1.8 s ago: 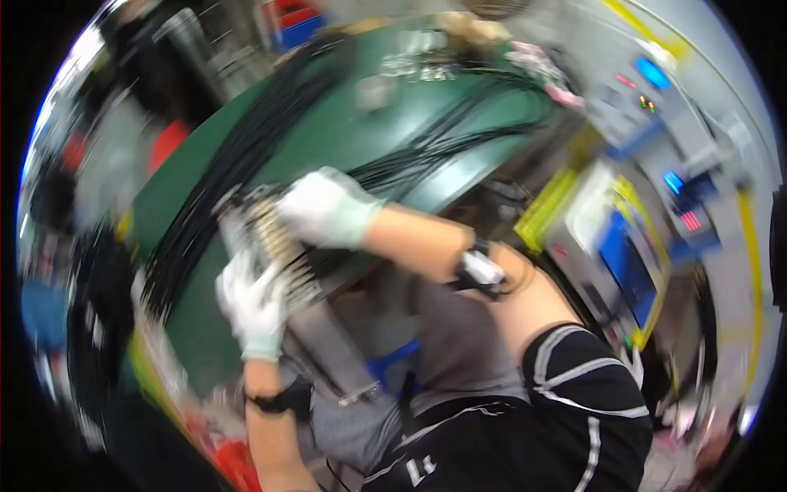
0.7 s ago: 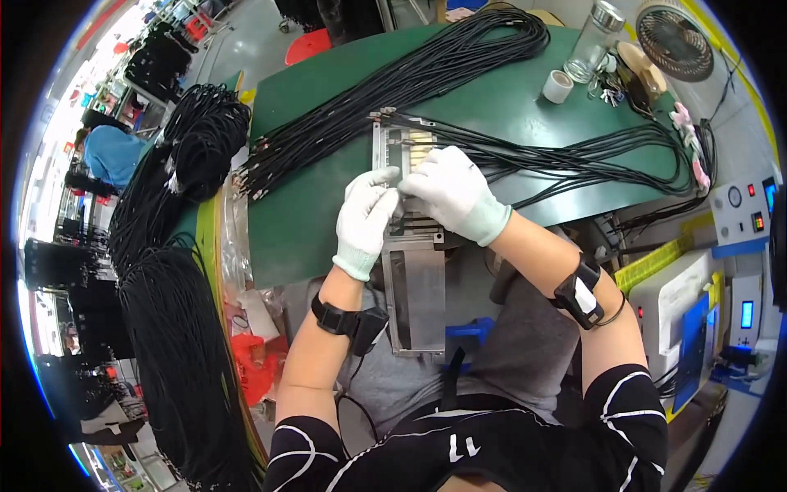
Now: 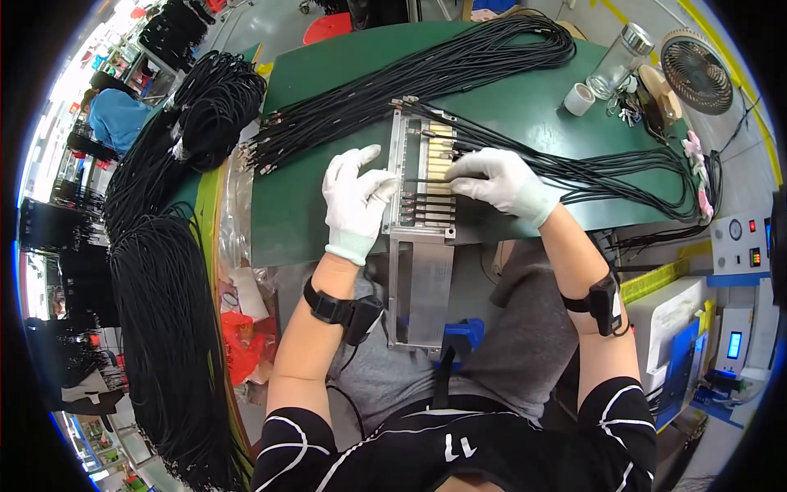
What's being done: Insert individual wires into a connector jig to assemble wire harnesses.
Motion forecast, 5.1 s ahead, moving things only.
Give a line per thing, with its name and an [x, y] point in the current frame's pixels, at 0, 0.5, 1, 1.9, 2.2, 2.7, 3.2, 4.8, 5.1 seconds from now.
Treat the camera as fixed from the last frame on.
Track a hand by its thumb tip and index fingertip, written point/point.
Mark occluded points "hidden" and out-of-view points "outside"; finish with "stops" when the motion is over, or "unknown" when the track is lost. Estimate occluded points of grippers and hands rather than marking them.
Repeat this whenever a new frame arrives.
small bunch of looped black cables: [575, 175] [576, 175] [587, 176] [584, 179] [597, 182] [589, 183] [629, 192] [672, 262] [672, 262]
left hand: [397, 184]/[388, 176] [388, 181]/[391, 169] [442, 203]/[444, 183] [417, 171]/[408, 169] [408, 165]/[408, 157] [407, 172]/[410, 166] [409, 189]/[420, 169] [410, 153]/[428, 138] [416, 144]/[432, 124]
right hand: [455, 189]/[455, 180] [464, 185]/[464, 178] [484, 159]/[489, 152] [479, 177]/[473, 162] [484, 175]/[487, 169] [475, 184]/[474, 177] [454, 161]/[455, 149] [536, 334]/[577, 310] [530, 330]/[571, 304]

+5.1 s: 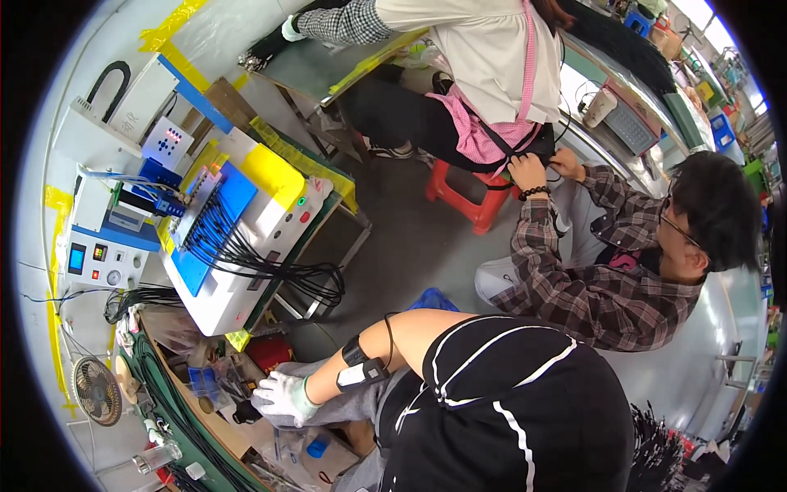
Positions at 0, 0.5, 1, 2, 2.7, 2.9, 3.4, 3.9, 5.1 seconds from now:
small bunch of looped black cables: [175, 412] [175, 412] [175, 412] [175, 412] [175, 412] [175, 412] [175, 412] [215, 443] [216, 448]
right hand: [302, 424]/[266, 406] [302, 426]/[263, 410] [301, 428]/[263, 412] [302, 428]/[265, 411] outside unknown

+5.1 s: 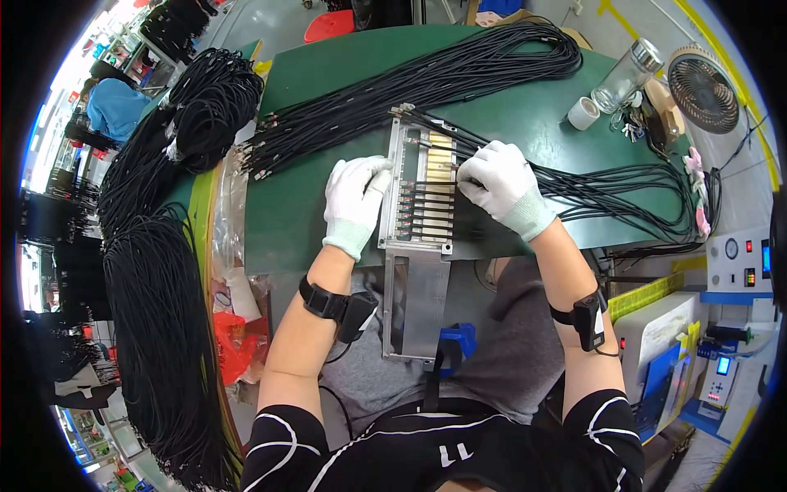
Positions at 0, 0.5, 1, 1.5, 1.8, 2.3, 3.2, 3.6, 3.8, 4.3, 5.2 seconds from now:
small bunch of looped black cables: [578, 191] [581, 191] [585, 193] [583, 191] [582, 193] [581, 191] [584, 193] [585, 193] [579, 191] [579, 191] [595, 194]
left hand: [388, 175]/[387, 169] [431, 204]/[434, 183] [428, 190]/[425, 178] [424, 179]/[416, 176] [401, 169]/[395, 168] [390, 167]/[391, 162] [428, 188]/[425, 172] [391, 158]/[381, 161] [415, 175]/[406, 173] [388, 160]/[384, 157] [429, 183]/[434, 172]
right hand: [465, 183]/[470, 179] [458, 189]/[460, 184] [471, 171]/[476, 164] [443, 184]/[451, 171] [457, 179]/[461, 169] [463, 176]/[466, 170] [477, 159]/[484, 153] [469, 166]/[477, 158] [431, 185]/[435, 173] [458, 165]/[461, 160] [481, 159]/[483, 156]

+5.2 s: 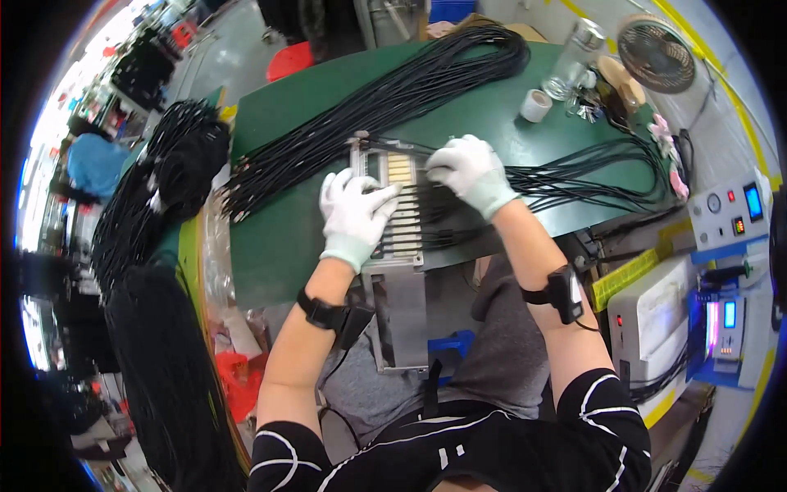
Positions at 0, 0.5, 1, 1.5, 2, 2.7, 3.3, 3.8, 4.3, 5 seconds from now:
metal connector jig with hinged lid: [393, 224] [363, 246] [386, 236] [372, 250] stops
small bunch of looped black cables: [553, 180] [523, 168] [553, 183] [529, 181] [532, 182] [535, 180] [530, 183] [530, 182] [533, 180] [523, 184]
left hand: [389, 204]/[391, 192] [335, 195]/[332, 181] [327, 195]/[325, 187] [322, 203]/[322, 203] [358, 210]/[358, 200] [333, 199]/[324, 203] [332, 202]/[328, 200] [334, 202]/[333, 197] [379, 214]/[373, 196] [346, 198]/[339, 198]
right hand: [433, 172]/[435, 168] [349, 187]/[360, 181] [407, 188]/[405, 182] [406, 192]/[410, 189] [407, 191]/[413, 188] [411, 182]/[413, 173] [394, 197]/[396, 192] [406, 187]/[403, 182] [400, 175]/[402, 169] [371, 206]/[368, 195]

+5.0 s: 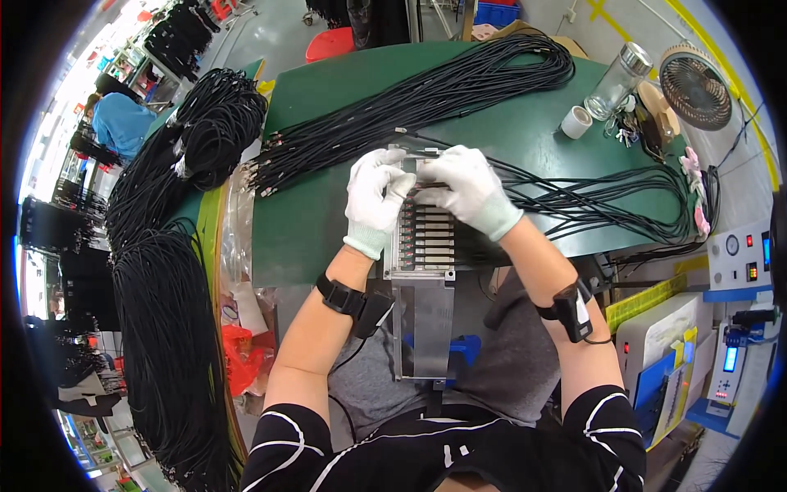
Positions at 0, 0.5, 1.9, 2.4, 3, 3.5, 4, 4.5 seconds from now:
left hand: [405, 175]/[398, 173] [388, 168]/[384, 168] [406, 164]/[400, 165] [390, 161]/[381, 163] [396, 169]/[395, 158] [431, 186]/[425, 168] [409, 164]/[400, 164] [387, 157]/[386, 156]
right hand: [428, 189]/[427, 178] [455, 169]/[459, 164] [438, 183]/[443, 164] [449, 174]/[448, 162] [454, 164]/[453, 157] [466, 146]/[471, 146] [433, 167]/[436, 158] [453, 158]/[455, 152]

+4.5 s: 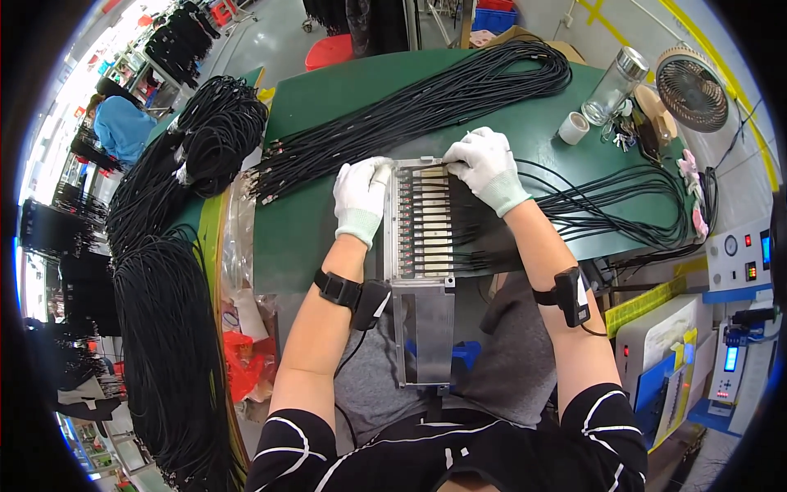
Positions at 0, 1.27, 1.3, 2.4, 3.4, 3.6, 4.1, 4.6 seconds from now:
metal connector jig with hinged lid: [421, 239] [407, 239] [407, 234] hidden hidden hidden [524, 345] [524, 345]
metal connector jig loaded with black cables: hidden [666, 398] [666, 398] [666, 398] [666, 394] [668, 393] [667, 407] [608, 350]
left hand: [385, 165]/[384, 164] [370, 172]/[385, 157] [373, 173]/[392, 162] [546, 287]/[532, 258] [564, 346]/[564, 331] [566, 348]/[567, 333] [538, 330]/[541, 319] [546, 364]/[549, 342]
right hand: [450, 165]/[452, 159] [399, 330]/[402, 321] [392, 315]/[399, 304] [631, 437]/[632, 432] [674, 402]/[659, 407] [674, 402]/[659, 407] [669, 417]/[659, 420] [661, 364]/[654, 357]

